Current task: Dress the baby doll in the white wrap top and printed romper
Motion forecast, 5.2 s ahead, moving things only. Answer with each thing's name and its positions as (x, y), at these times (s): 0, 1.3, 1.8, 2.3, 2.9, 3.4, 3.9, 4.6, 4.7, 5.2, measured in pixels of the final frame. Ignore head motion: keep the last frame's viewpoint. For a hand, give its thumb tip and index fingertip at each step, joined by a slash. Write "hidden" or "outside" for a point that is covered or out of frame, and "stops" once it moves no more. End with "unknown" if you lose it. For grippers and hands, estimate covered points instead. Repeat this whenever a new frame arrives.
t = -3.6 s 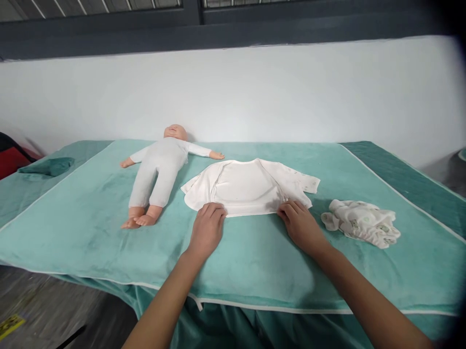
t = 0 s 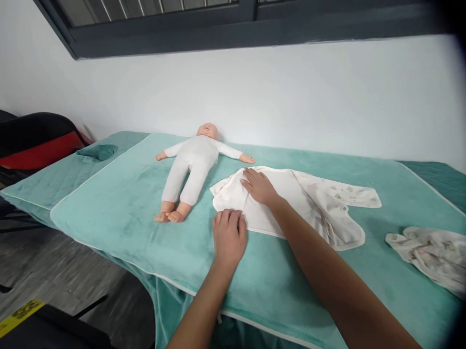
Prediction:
baby doll: (195, 162) (195, 162) (195, 162) (195, 162) (195, 163) (263, 189) (291, 201) (311, 204) (313, 205) (309, 206)
white printed wrap top: (280, 203) (279, 203) (273, 204) (273, 204) (273, 204) (273, 204) (273, 204) (273, 204) (266, 207) (260, 206)
left hand: (241, 217)/(243, 214) (239, 216)/(243, 216) (241, 215)/(241, 223) (210, 202)/(212, 196) (185, 159)/(186, 157) (254, 196)/(245, 179) (275, 208)/(264, 191) (256, 190)/(256, 183) (246, 183)/(244, 176) (235, 178)/(234, 179)
right hand: (243, 181)/(242, 173) (326, 173)/(320, 169) (321, 207)/(316, 201) (275, 193)/(273, 190) (204, 134)/(209, 140) (264, 141)/(267, 146) (289, 151)/(288, 150) (260, 174)/(258, 172) (263, 174)/(261, 172) (256, 178)/(260, 176)

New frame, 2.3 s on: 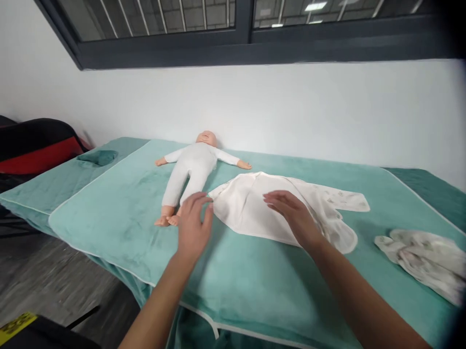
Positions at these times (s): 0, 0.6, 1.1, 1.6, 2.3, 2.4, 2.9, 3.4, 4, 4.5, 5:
baby doll: (194, 168) (195, 168) (259, 193) (286, 205) (305, 207) (307, 209) (303, 210) (301, 212) (301, 214) (299, 210) (304, 209)
white printed wrap top: (271, 207) (271, 207) (271, 207) (271, 207) (271, 207) (263, 211) (258, 211) (256, 212) (257, 211) (260, 208) (262, 207)
left hand: (210, 206)/(212, 200) (186, 165)/(186, 164) (251, 200)/(243, 185) (271, 211)/(261, 196) (253, 195)/(254, 188) (244, 188)/(242, 182) (233, 183)/(232, 184) (234, 182)/(231, 178) (243, 182)/(243, 182) (264, 187)/(257, 182) (268, 180)/(268, 188)
right hand: (271, 197)/(269, 195) (203, 141)/(209, 147) (260, 149)/(264, 153) (283, 158)/(283, 157) (257, 179)/(255, 178) (260, 179)/(258, 177) (253, 183)/(257, 181) (253, 186)/(257, 184) (251, 185)/(257, 183) (283, 165)/(278, 165) (330, 183)/(331, 187)

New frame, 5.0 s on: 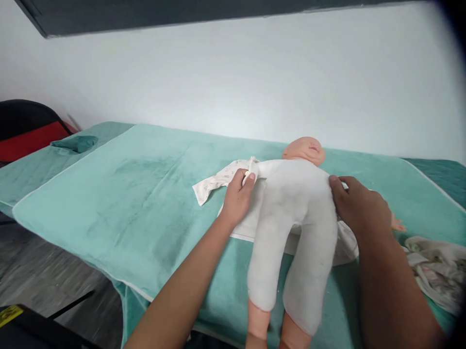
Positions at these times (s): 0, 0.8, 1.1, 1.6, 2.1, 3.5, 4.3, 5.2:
baby doll: (297, 207) (283, 199) (275, 199) (277, 200) (276, 201) (267, 203) (260, 200) (257, 194)
white printed wrap top: (249, 204) (248, 188) (242, 186) (259, 198) (253, 195) (251, 194) (276, 195) (300, 202)
left hand: (252, 174)/(253, 183) (271, 159)/(269, 168) (275, 163)/(273, 172) (248, 187)/(256, 175) (196, 173)/(202, 165) (225, 237)/(234, 230) (313, 178)/(322, 174) (302, 162)/(315, 159)
right hand: (331, 178)/(332, 183) (310, 181)/(312, 169) (302, 181)/(302, 171) (305, 178)/(303, 172) (298, 185)/(311, 167) (306, 182)/(302, 175) (357, 175)/(345, 174) (349, 174)/(332, 180)

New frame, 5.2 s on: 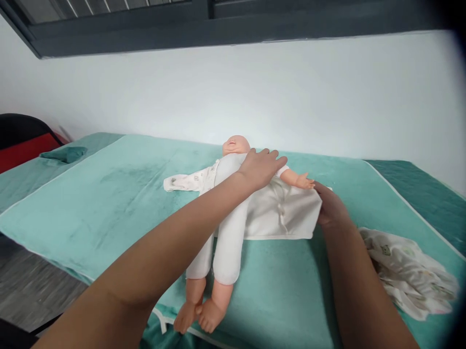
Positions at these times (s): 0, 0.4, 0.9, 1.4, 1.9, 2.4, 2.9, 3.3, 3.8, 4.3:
white printed wrap top: (262, 204) (268, 205) (260, 199) (243, 191) (236, 194) stops
left hand: (265, 169)/(277, 165) (266, 177)/(271, 172) (274, 167)/(280, 167) (239, 159)/(249, 161) (227, 160)/(231, 157) (231, 152)/(230, 154) (223, 178)/(226, 182) (210, 229)/(215, 214) (206, 222)/(211, 219) (211, 227)/(217, 226)
right hand: (303, 178)/(292, 184) (313, 176)/(291, 185) (274, 194)/(272, 173) (252, 215)/(243, 206) (258, 204)/(255, 204) (250, 203)/(254, 213) (254, 202)/(256, 212) (253, 195)/(250, 191) (233, 161)/(233, 158) (240, 159)/(242, 155)

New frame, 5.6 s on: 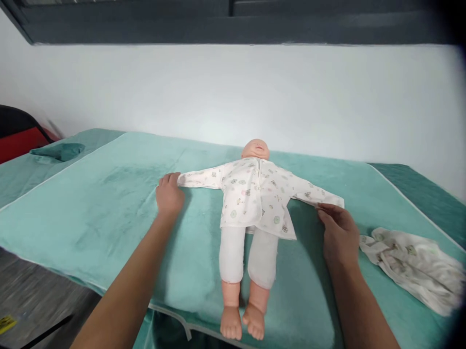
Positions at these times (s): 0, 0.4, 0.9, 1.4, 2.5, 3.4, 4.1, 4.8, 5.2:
baby doll: (252, 207) (252, 207) (252, 207) (252, 207) (256, 194) stops
white printed wrap top: (256, 196) (257, 193) (256, 192) (255, 192) (258, 182) stops
left hand: (174, 189)/(180, 174) (215, 201)/(217, 196) (224, 209)/(225, 199) (216, 196)/(219, 193) (234, 175)/(230, 165) (201, 176)/(190, 163) (209, 175)/(209, 165) (212, 176)/(204, 168) (208, 182)/(203, 168)
right hand: (320, 209)/(322, 204) (312, 221)/(311, 217) (285, 228)/(288, 220) (292, 191)/(289, 193) (280, 180)/(278, 173) (337, 183)/(336, 177) (310, 181)/(309, 172) (309, 174)/(304, 178) (291, 188)/(291, 169)

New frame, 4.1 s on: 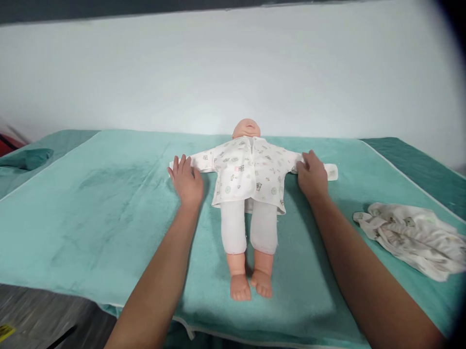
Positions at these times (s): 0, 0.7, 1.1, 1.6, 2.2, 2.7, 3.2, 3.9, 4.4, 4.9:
left hand: (196, 169)/(195, 157) (200, 170)/(190, 162) (197, 176)/(189, 162) (198, 176)/(190, 161) (196, 175)/(189, 161) (193, 175)/(197, 165) (213, 212)/(220, 191) (213, 210)/(212, 211) (210, 208)/(211, 209) (210, 204)/(211, 198)
right hand: (303, 164)/(302, 155) (301, 157)/(297, 161) (284, 174)/(283, 153) (311, 172)/(304, 158) (312, 172)/(304, 158) (290, 170)/(280, 156) (293, 191)/(285, 170) (294, 209)/(290, 203) (291, 212)/(286, 197) (293, 211)/(288, 203)

